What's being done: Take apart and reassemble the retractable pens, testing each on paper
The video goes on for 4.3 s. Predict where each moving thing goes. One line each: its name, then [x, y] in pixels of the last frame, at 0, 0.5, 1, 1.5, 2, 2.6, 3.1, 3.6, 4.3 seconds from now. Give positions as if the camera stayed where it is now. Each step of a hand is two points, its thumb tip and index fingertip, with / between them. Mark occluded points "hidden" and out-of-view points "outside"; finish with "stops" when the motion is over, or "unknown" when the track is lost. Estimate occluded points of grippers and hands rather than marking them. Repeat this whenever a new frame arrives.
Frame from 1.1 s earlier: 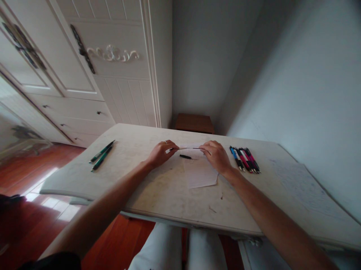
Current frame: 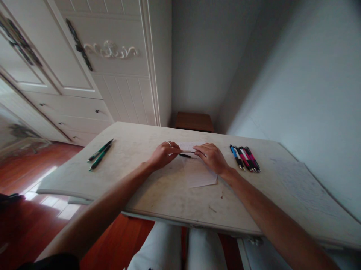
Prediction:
white pen barrel with black clip: [181, 151] [181, 151] [181, 153] [179, 143] [177, 142] [174, 149] stops
thin ink refill: [191, 152] [191, 151] [190, 153] [191, 138] [186, 135] [189, 147] [189, 147] [190, 148] [191, 149]
small pen spring: [195, 158] [195, 158] [195, 158] [195, 158] [194, 158] [205, 144] [202, 146] [201, 146] [199, 148]
left hand: [180, 152]/[183, 153] [179, 153]/[183, 154] [181, 153]/[184, 154] [178, 145]/[178, 144] [177, 145]/[175, 143] [175, 148]/[178, 150] [175, 148]/[177, 149] [175, 148]/[177, 150] [176, 149]/[178, 152]
right hand: [195, 153]/[192, 150] [195, 151]/[192, 149] [193, 153]/[190, 149] [208, 140]/[207, 136] [194, 158]/[194, 158] [206, 144]/[204, 145] [204, 146]/[201, 146] [202, 147]/[200, 147] [202, 149]/[198, 147]

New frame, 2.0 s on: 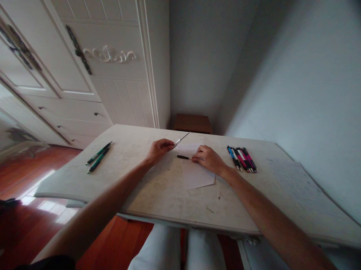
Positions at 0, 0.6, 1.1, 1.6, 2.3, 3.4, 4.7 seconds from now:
white pen barrel with black clip: [175, 144] [172, 151] [171, 150] [172, 151] [173, 152] [174, 154] [171, 147]
thin ink refill: [184, 137] [187, 149] [187, 149] [188, 149] [189, 151] [188, 153] [187, 144]
small pen spring: [192, 160] [202, 145] [199, 147] [198, 148] [197, 150] [194, 153] [194, 143]
left hand: [175, 147]/[174, 145] [173, 150]/[176, 151] [173, 149]/[175, 151] [173, 150]/[175, 152] [174, 151]/[176, 153] [177, 152]/[179, 154] [174, 146]/[174, 147]
right hand: [192, 160]/[192, 160] [203, 145]/[202, 147] [201, 147]/[198, 148] [200, 148]/[198, 148] [200, 150]/[196, 148] [195, 155]/[192, 150] [192, 157]/[190, 157]

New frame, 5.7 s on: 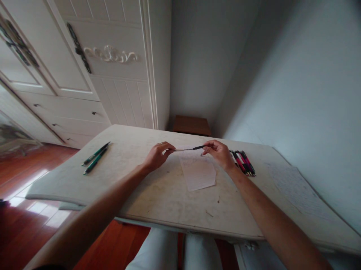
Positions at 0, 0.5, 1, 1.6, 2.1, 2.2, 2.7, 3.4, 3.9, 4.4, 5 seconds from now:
white pen barrel with black clip: [172, 151] [175, 152] [177, 153] [179, 153] stops
black pen grip section: [199, 148] [191, 152] [193, 153] stops
left hand: [173, 150]/[175, 150] [176, 152]/[176, 153] [177, 153]/[178, 153] [178, 153]/[178, 152] [178, 150]/[178, 152] [179, 153]/[179, 152] [177, 148]/[176, 156] [180, 155]/[178, 146] stops
right hand: [203, 147]/[204, 146] [195, 153]/[197, 153] [197, 149]/[199, 160] [194, 154]/[194, 153] [195, 152]/[195, 154] stops

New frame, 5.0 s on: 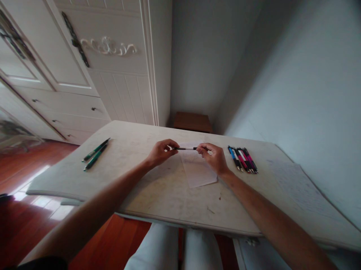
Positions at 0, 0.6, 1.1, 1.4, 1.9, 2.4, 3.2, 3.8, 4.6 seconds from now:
left hand: [180, 151]/[178, 147] [181, 154]/[180, 142] [180, 151]/[179, 149] [180, 150]/[180, 149] [176, 145]/[176, 143] [176, 146]/[175, 144] [176, 148]/[176, 145] [177, 147]/[176, 152] [174, 141]/[176, 143]
right hand: [197, 149]/[197, 150] [198, 148]/[197, 150] [198, 149]/[197, 151] [196, 149]/[196, 153] [204, 148]/[203, 143] [206, 145]/[204, 144] [199, 150]/[200, 149] [202, 145]/[202, 147] [203, 145]/[203, 147]

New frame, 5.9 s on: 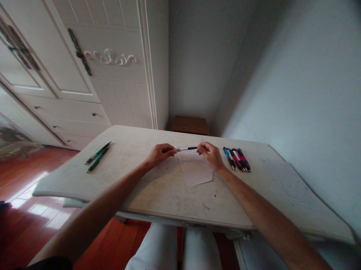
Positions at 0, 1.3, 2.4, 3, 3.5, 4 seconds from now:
white pen barrel with black clip: [179, 150] [148, 144] [155, 150] stops
black pen grip section: [192, 148] [155, 156] [161, 165] stops
metal pen tip cone: [199, 147] [159, 162] [163, 172] stops
left hand: [177, 152]/[175, 153] [148, 136]/[147, 137] [156, 140]/[155, 144] [155, 140]/[155, 143] [156, 140]/[156, 142] [154, 136]/[159, 140]
right hand: [198, 147]/[198, 149] [198, 147]/[195, 154] [195, 149]/[193, 156] stops

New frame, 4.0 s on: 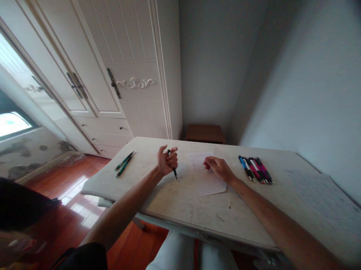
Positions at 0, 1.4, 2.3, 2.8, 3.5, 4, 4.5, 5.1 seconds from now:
white pen barrel with black clip: [170, 157] [221, 156] [216, 162] [217, 159] [219, 158] [220, 156] [222, 156] [224, 155]
black pen grip section: [175, 173] [209, 165] [207, 170] [214, 169] [212, 167] [215, 165] [215, 165] [218, 166]
metal pen tip cone: [177, 178] [205, 168] [205, 173] [212, 173] [210, 169] [213, 169] [213, 168] [216, 170]
left hand: [169, 146]/[173, 150] [194, 162]/[197, 160] stops
right hand: [207, 158]/[205, 166] [208, 160]/[211, 165] [205, 168]/[206, 172] [209, 164]/[213, 171] [208, 163]/[212, 168] [211, 161]/[216, 168] [212, 161]/[215, 166] [214, 162]/[217, 167]

